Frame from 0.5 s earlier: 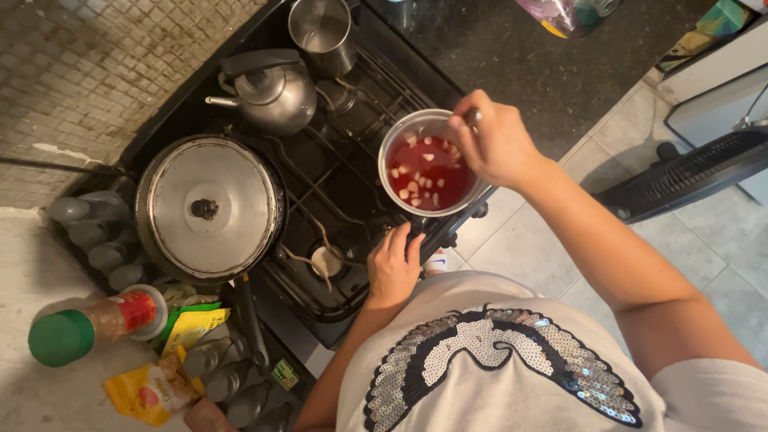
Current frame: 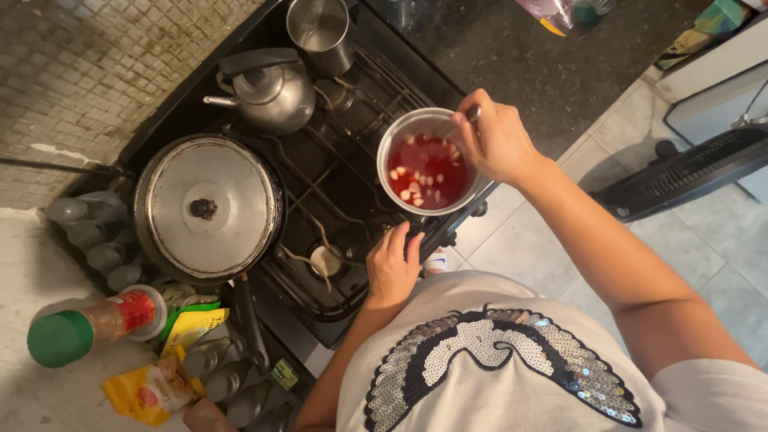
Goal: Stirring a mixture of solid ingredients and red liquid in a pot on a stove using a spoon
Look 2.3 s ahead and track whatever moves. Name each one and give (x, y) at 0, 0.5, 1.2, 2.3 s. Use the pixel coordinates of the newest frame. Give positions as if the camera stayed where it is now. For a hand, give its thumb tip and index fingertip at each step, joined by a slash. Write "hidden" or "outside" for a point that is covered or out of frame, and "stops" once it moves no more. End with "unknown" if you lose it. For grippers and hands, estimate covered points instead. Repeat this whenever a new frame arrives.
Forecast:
metal spoon: (452, 125) (451, 132) (465, 137) (465, 151)
right hand: (458, 117)/(463, 115) (452, 126)/(457, 122) (472, 128)/(479, 127) (465, 143)/(475, 144)

